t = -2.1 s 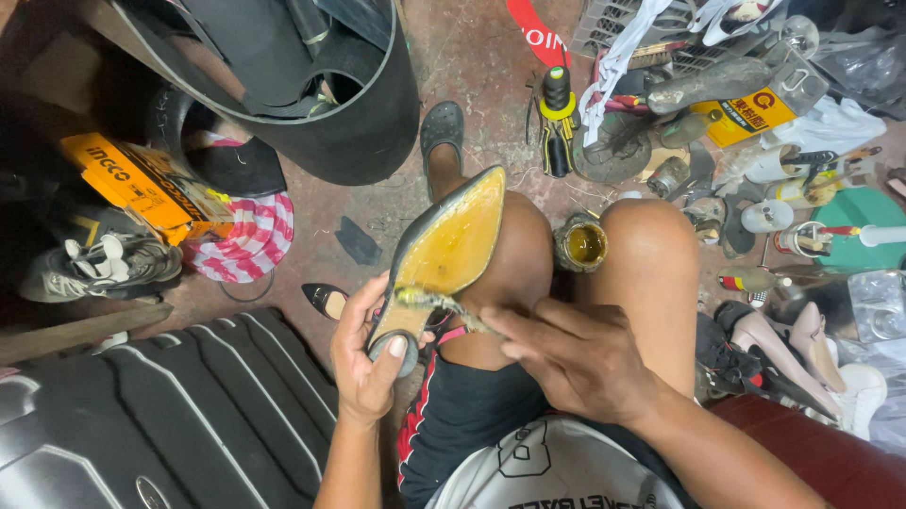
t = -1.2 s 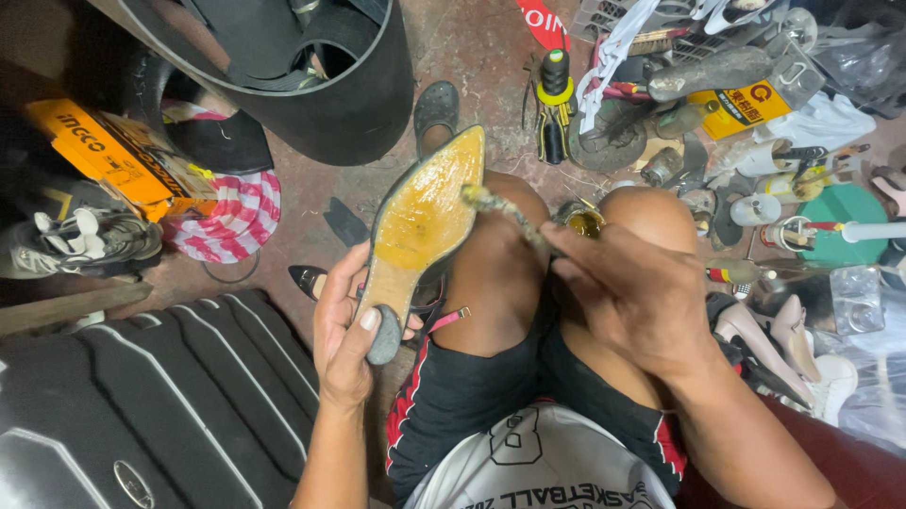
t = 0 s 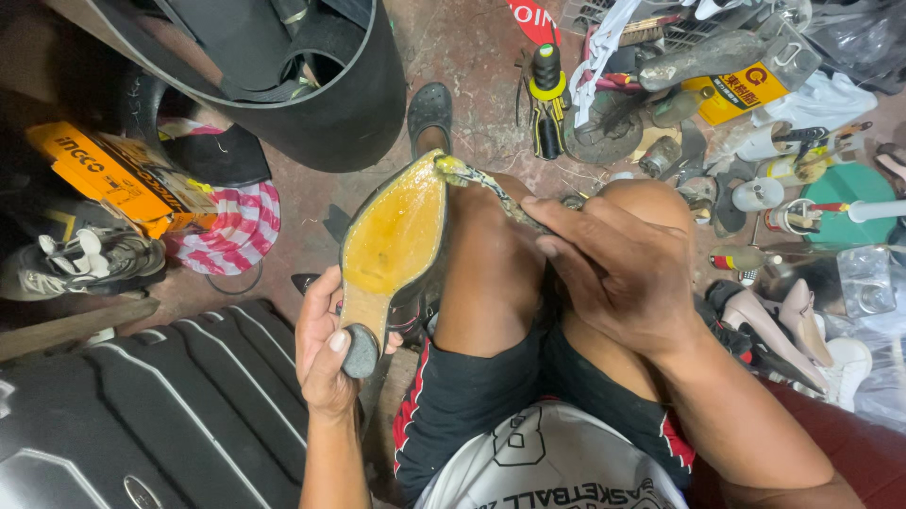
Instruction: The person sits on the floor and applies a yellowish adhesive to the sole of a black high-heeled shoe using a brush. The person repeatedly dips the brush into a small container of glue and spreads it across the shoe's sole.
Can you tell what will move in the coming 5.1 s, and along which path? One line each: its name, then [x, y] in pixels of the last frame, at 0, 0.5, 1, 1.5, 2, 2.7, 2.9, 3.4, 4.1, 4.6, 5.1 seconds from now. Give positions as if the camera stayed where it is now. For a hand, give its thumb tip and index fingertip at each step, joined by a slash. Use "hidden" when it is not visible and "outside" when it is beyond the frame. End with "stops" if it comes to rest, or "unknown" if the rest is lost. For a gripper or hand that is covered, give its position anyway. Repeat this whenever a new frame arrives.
black pointed slingback shoe: [388, 260] [401, 247] [406, 249] [408, 260] [397, 261] [392, 263] [371, 250] [386, 227] [417, 238] stops
glue-crusted brush: [493, 188] [474, 224] [448, 256] [440, 269] [453, 271] [524, 177] [627, 142] [459, 202] [428, 340] [430, 334] [429, 347]
left hand: [341, 337]/[344, 264] [364, 321]/[354, 253] [367, 306]/[369, 248] [356, 297]/[376, 255] [341, 303]/[363, 257] [330, 329]/[345, 268] [323, 330]/[326, 264] [355, 327]/[352, 251] [310, 359]/[373, 258] [310, 356]/[371, 261] [310, 354]/[366, 263]
right hand: [547, 246]/[537, 207] [525, 271]/[510, 237] [505, 293]/[491, 261] [492, 300]/[472, 271] [509, 300]/[484, 273] [571, 226]/[564, 198] [630, 211]/[618, 184] [429, 283]/[479, 263] [463, 339]/[413, 295] [472, 332]/[419, 289] [457, 355]/[420, 295]

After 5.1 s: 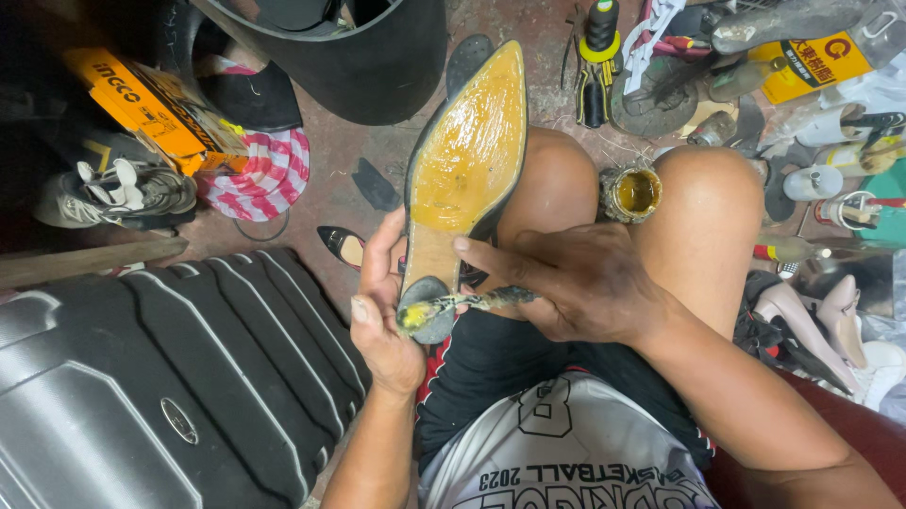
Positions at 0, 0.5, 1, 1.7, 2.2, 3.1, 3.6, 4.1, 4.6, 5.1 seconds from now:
black pointed slingback shoe: [457, 188] [454, 190] [341, 196] [328, 169] [343, 188] [327, 143] [354, 159] stops
black pointed slingback shoe: [344, 247] [344, 247] [344, 247] [344, 247] [344, 247] [344, 247] [344, 247] [400, 165] [527, 77] [476, 222]
glue-crusted brush: [467, 301] [463, 293] [773, 138] [847, 143] [824, 162] hidden hidden hidden outside outside
left hand: [346, 294]/[404, 210] [348, 296]/[402, 209] [298, 251]/[320, 212] [305, 212]/[314, 192] [325, 198]/[342, 193] [351, 144]/[325, 166] [331, 233]/[335, 242] [405, 242]/[388, 245] [394, 238]/[393, 225] [373, 255]/[449, 219]
right hand: [493, 313]/[466, 245] [487, 311]/[463, 239] [703, 178]/[700, 142] [793, 150]/[795, 127] [789, 156]/[791, 131] [755, 160]/[755, 141] [713, 155]/[712, 135] [741, 140]/[742, 116] [879, 145]/[883, 116] [905, 194]/[872, 183]

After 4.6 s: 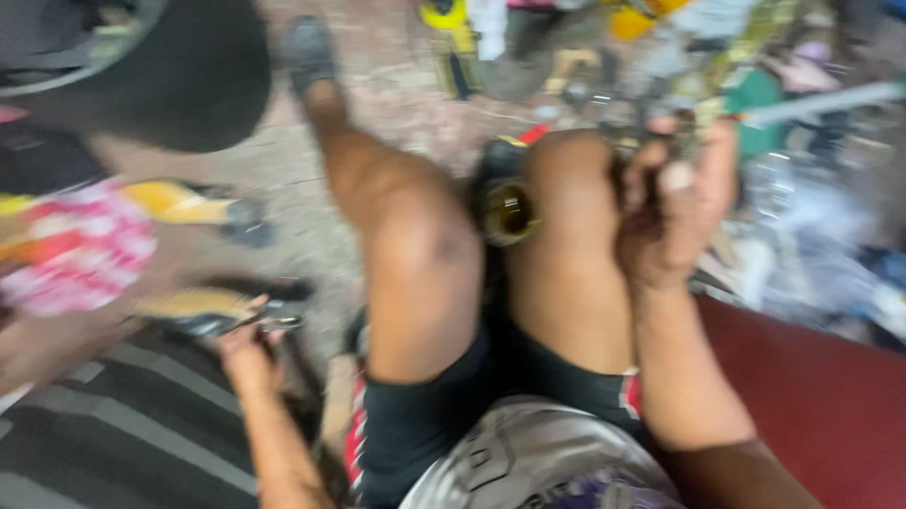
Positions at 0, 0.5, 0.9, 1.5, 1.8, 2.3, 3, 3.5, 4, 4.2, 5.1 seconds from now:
black pointed slingback shoe: [219, 308] [245, 397] [234, 429] [311, 406] [315, 400] [320, 405] [379, 426] [377, 419] [367, 436] [365, 426] [341, 422]
glue-crusted brush: [715, 96] [734, 162] [622, 237] [559, 239] [533, 239] [563, 288] [458, 316] [456, 330] [439, 415] [440, 360] [401, 390]
left hand: [253, 314]/[249, 297] [189, 423]/[287, 326] [223, 420]/[273, 348] [268, 430]/[340, 379] [277, 434]/[348, 384] [287, 430]/[351, 381] [326, 470]/[387, 405] [328, 472]/[385, 401] [320, 493]/[378, 408] [320, 480]/[382, 401] [267, 445]/[366, 376]
right hand: [690, 171]/[685, 129] [723, 214]/[692, 199] [672, 282]/[680, 245] [532, 266]/[558, 266] [570, 241]/[552, 212] [639, 261]/[610, 250] [539, 353]/[515, 321] [537, 365]/[508, 340] [526, 421]/[498, 404] [517, 387]/[496, 360] [492, 405]/[456, 391]

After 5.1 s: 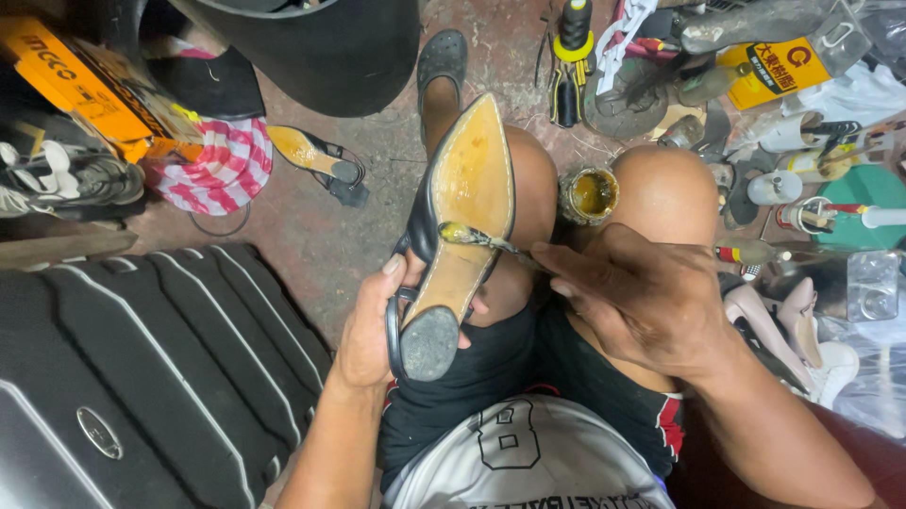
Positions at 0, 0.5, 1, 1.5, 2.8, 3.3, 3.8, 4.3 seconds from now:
black pointed slingback shoe: [460, 233] [457, 235] [451, 235] [457, 235] [439, 230] [436, 237] [410, 256] [429, 255]
glue-crusted brush: [501, 245] [501, 250] [514, 254] [499, 250] [512, 265] [524, 244] [662, 174] hidden
left hand: [390, 255]/[466, 252] [386, 251]/[460, 249] [380, 252]/[457, 247] [387, 251]/[463, 257] [358, 251]/[445, 233] [354, 261]/[445, 244] [338, 292]/[403, 291] [352, 292]/[396, 301]
right hand: [567, 287]/[547, 251] [562, 286]/[540, 254] [577, 287]/[555, 256] [564, 285]/[540, 254] [583, 297]/[558, 266] [591, 283]/[566, 257] [706, 222]/[714, 189] [634, 200]/[653, 202]

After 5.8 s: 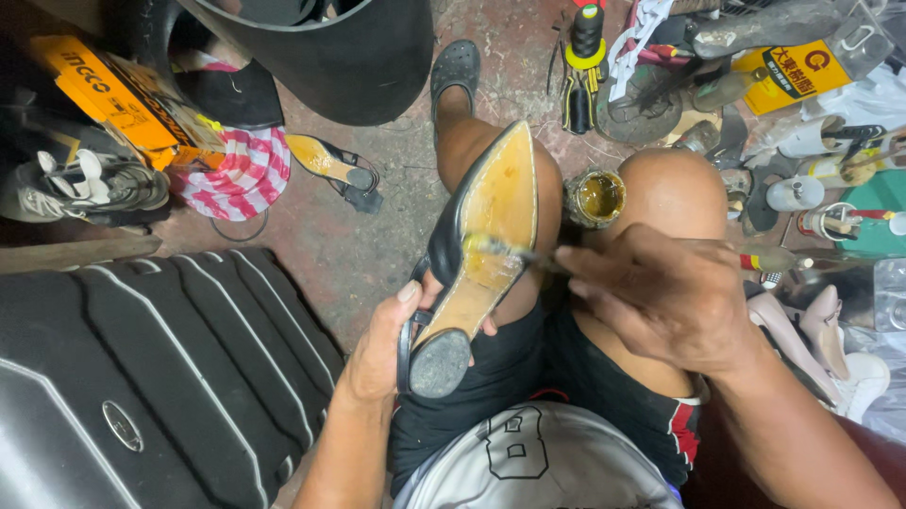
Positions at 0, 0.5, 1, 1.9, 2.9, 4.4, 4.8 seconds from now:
black pointed slingback shoe: [478, 257] [473, 261] [477, 260] [475, 254] [474, 242] [459, 271] [456, 281]
glue-crusted brush: [527, 254] [527, 225] [539, 221] [534, 235] [533, 260] [548, 228] [569, 211]
left hand: [404, 283]/[478, 283] [397, 292]/[465, 286] [403, 298]/[467, 298] [399, 274]/[455, 284] [398, 253]/[470, 256] [380, 295]/[461, 281] [373, 314]/[453, 287]
right hand: [579, 286]/[570, 255] [576, 265]/[570, 231] [587, 262]/[583, 223] [590, 271]/[581, 232] [592, 288]/[575, 256] [590, 266]/[581, 241] [612, 247]/[612, 224]

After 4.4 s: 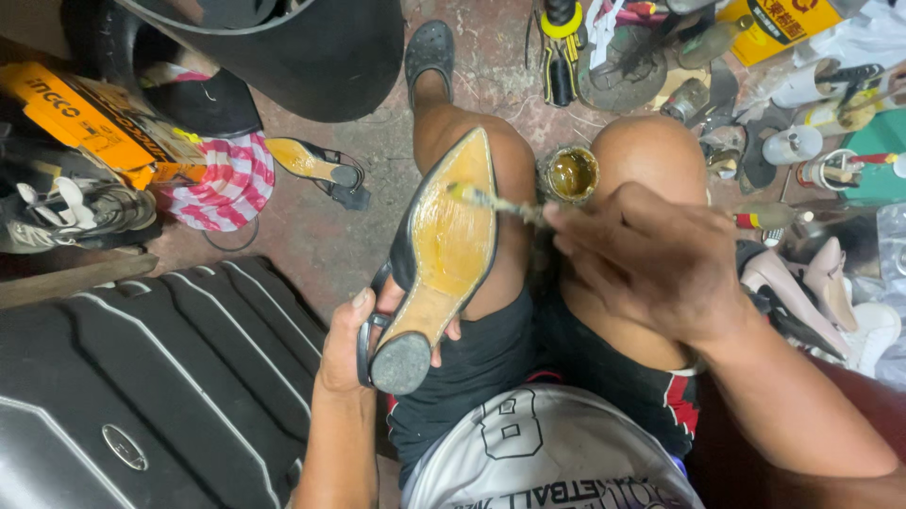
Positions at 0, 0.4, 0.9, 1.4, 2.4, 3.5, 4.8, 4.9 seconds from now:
black pointed slingback shoe: [436, 260] [434, 270] [429, 279] [437, 273] [402, 270] [375, 233] [421, 231] [420, 232]
glue-crusted brush: [515, 209] [535, 190] [628, 114] [529, 121] [468, 129] hidden [500, 260] [496, 265]
left hand: [355, 291]/[440, 270] [350, 311]/[434, 277] [345, 330]/[430, 283] [351, 322]/[441, 279] [324, 316]/[419, 288] [311, 291]/[379, 238] [348, 267]/[430, 229] [347, 268]/[428, 230]
right hand: [562, 244]/[548, 220] [583, 223]/[578, 200] [603, 196]/[591, 158] [524, 198]/[509, 196] [462, 214]/[457, 198] unknown

